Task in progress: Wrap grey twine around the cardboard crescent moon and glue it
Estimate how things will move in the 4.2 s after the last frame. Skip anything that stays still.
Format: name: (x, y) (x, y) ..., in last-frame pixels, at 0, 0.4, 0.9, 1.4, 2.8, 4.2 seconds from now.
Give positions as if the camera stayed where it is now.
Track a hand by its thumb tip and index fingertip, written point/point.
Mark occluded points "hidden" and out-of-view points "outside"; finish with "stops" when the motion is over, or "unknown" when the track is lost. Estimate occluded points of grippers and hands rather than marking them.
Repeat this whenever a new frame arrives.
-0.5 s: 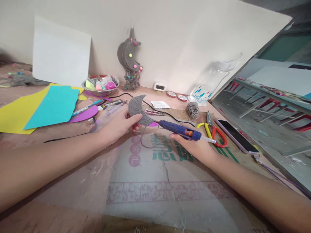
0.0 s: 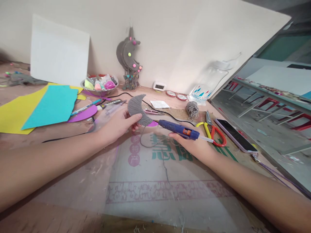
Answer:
blue hot glue gun: (180, 130) (187, 121) (176, 92) (166, 86) (168, 96) (168, 96)
loose grey twine strand: (146, 146) (146, 146) (146, 146) (146, 146) (159, 133) (164, 138)
left hand: (143, 115)/(140, 116) (142, 114)/(139, 116) (145, 115)/(141, 119) (145, 116)/(140, 122) (144, 118)/(142, 106) (148, 128)/(142, 120)
right hand: (169, 134)/(178, 135) (177, 126)/(180, 127) (171, 96)/(169, 100) (162, 91)/(163, 95) (162, 130)/(162, 133) (168, 119)/(168, 111)

